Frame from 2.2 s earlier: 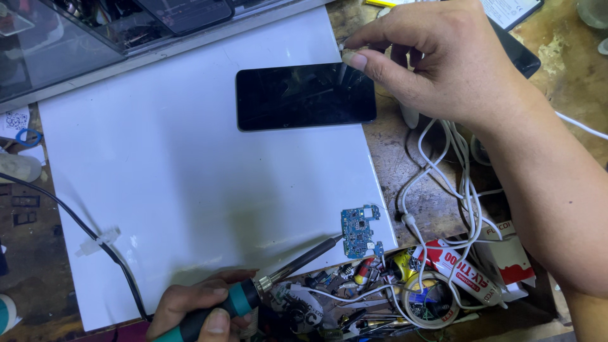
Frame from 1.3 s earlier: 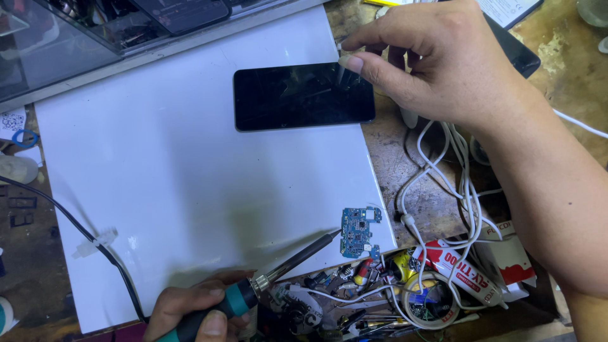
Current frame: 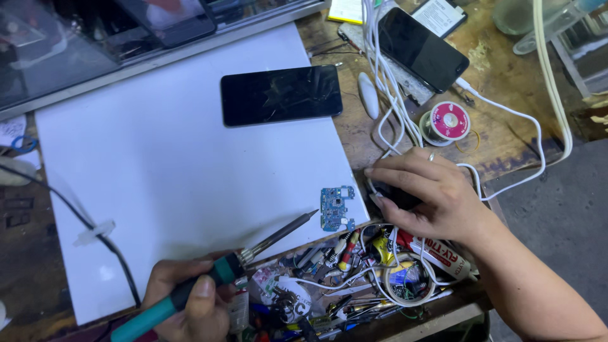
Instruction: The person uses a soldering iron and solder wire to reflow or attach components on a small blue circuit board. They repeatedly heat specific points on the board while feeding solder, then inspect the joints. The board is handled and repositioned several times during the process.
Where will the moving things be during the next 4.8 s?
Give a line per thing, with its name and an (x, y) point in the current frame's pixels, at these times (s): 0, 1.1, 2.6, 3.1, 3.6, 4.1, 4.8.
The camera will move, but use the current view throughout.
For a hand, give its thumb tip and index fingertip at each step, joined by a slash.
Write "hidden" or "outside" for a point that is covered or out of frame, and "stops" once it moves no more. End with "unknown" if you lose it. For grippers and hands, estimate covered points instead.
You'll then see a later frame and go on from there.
teal and black soldering iron: (225, 269) (221, 251) (206, 246) (221, 259) (230, 265) (237, 261) (238, 258)
short piece of solder wire: hidden (347, 184) (332, 188) (328, 186) (321, 187) stops
left hand: (204, 279)/(201, 267) (204, 273)/(196, 259) (206, 269)/(189, 263) (200, 272)/(188, 271) (208, 272)/(204, 276) (222, 268)/(209, 265) (224, 267)/(212, 264)
right hand: (381, 199)/(375, 172) (369, 193)/(370, 177) (353, 197)/(352, 186) (347, 199)/(344, 187) (343, 203)/(338, 185) stops

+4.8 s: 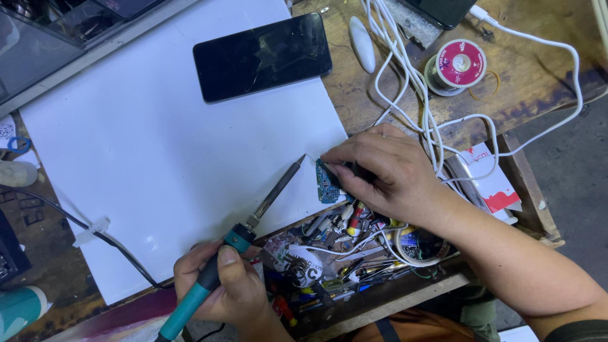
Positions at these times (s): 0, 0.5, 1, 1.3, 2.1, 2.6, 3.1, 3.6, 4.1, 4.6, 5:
teal and black soldering iron: (238, 238) (239, 238) (233, 244) (212, 235) (230, 283) (238, 286) stops
short piece of solder wire: (314, 159) (315, 160) (323, 152) (323, 150) (322, 144) stops
left hand: (223, 249)/(214, 246) (224, 249)/(215, 246) (217, 254)/(206, 248) (202, 255)/(191, 243) (206, 289)/(205, 274) (216, 293)/(220, 279) (218, 294)/(224, 280) stops
right hand: (336, 173)/(329, 157) (337, 173)/(329, 157) (344, 159)/(336, 147) (345, 182)/(335, 151) (338, 207)/(325, 155) (340, 208)/(328, 156) stops

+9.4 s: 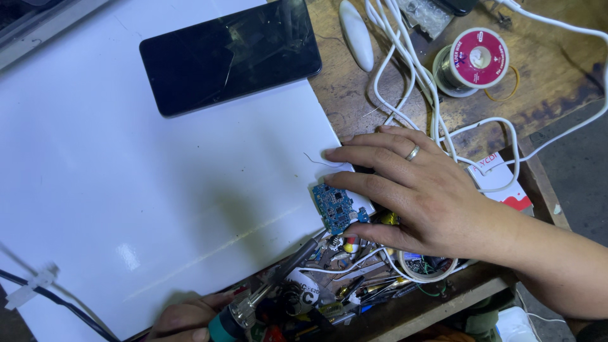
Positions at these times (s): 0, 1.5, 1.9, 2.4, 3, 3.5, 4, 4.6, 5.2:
left hand: outside/(204, 326) (213, 337)/(191, 324) (221, 328)/(198, 321) (220, 333)/(196, 326) (216, 328)/(193, 323) (220, 323)/(203, 320) (211, 325)/(196, 322) (207, 332)/(194, 327) (210, 333)/(196, 325)

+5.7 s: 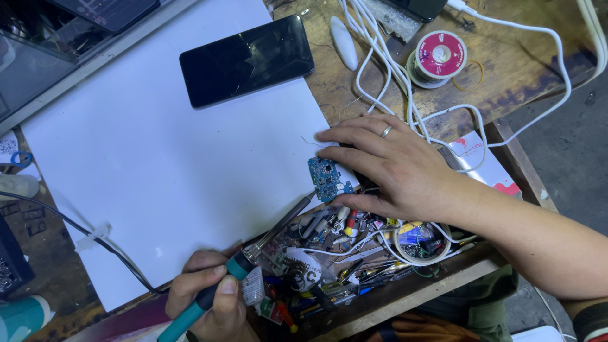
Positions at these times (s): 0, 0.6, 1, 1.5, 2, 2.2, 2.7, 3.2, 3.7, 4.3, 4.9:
teal and black soldering iron: (239, 266) (239, 266) (238, 262) (236, 268) (196, 277) outside outside outside outside (203, 264) (244, 268)
left hand: (230, 276)/(218, 271) (226, 278)/(215, 273) (225, 275)/(213, 271) (222, 280)/(212, 273) (172, 316)/(166, 295) outside outside outside outside (178, 289)/(177, 272) (230, 279)/(224, 269)
right hand: (340, 204)/(324, 152) (340, 203)/(324, 153) (341, 204)/(324, 153) (339, 203)/(323, 153) (339, 201)/(320, 148) (336, 201)/(314, 146) (340, 202)/(318, 144) (341, 195)/(320, 138) (338, 195)/(320, 131) (351, 201)/(334, 143) (351, 206)/(329, 150)

